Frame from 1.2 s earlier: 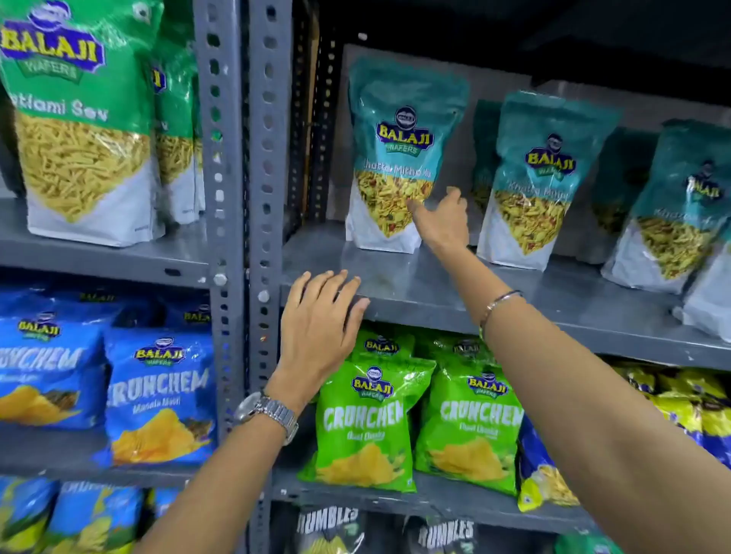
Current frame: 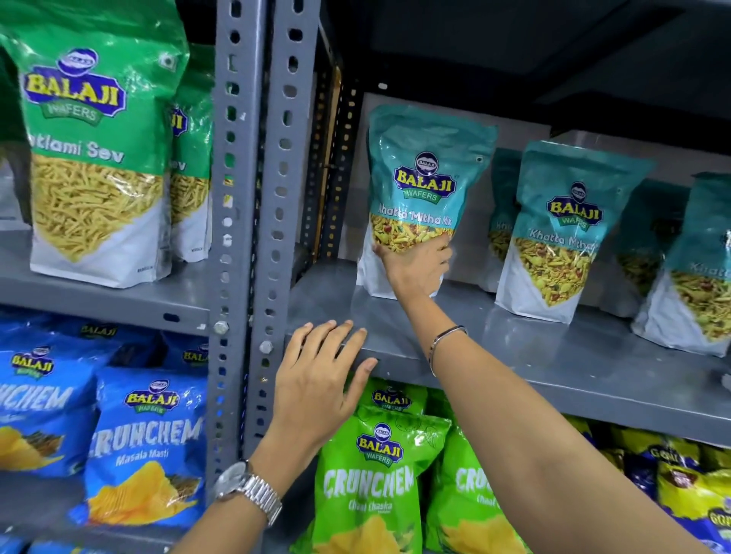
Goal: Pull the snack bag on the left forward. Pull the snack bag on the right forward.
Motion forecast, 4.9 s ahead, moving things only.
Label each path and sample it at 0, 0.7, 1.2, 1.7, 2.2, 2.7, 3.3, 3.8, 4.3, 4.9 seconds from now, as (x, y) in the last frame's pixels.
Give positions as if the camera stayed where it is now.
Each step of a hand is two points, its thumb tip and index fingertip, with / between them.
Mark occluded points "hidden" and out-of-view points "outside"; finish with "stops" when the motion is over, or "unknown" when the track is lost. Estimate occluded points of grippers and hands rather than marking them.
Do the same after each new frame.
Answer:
teal Balaji Khatta Mitha snack bag: (418, 202) (438, 212) stops
teal Balaji Khatta Mitha snack bag: (563, 232) (563, 232) (563, 232) (563, 232) (563, 232) (563, 232) (585, 234) (577, 233) (591, 235) (673, 256)
left hand: (366, 355)/(355, 332) (364, 360)/(351, 337) (365, 361)/(351, 337) (365, 359)/(351, 336) (366, 359)/(351, 337) (514, 379)/(507, 335) (556, 387)/(530, 367) (557, 385)/(535, 361) (558, 389)/(533, 365) (553, 391)/(532, 367)
right hand: (374, 242)/(448, 237) (377, 262)/(477, 256) (379, 267)/(483, 262) (379, 266)/(483, 261) (379, 267)/(489, 260) (540, 241)/(609, 246) (537, 261)/(608, 264) (524, 266)/(595, 269) (532, 276)/(605, 273) (586, 310)/(690, 309)

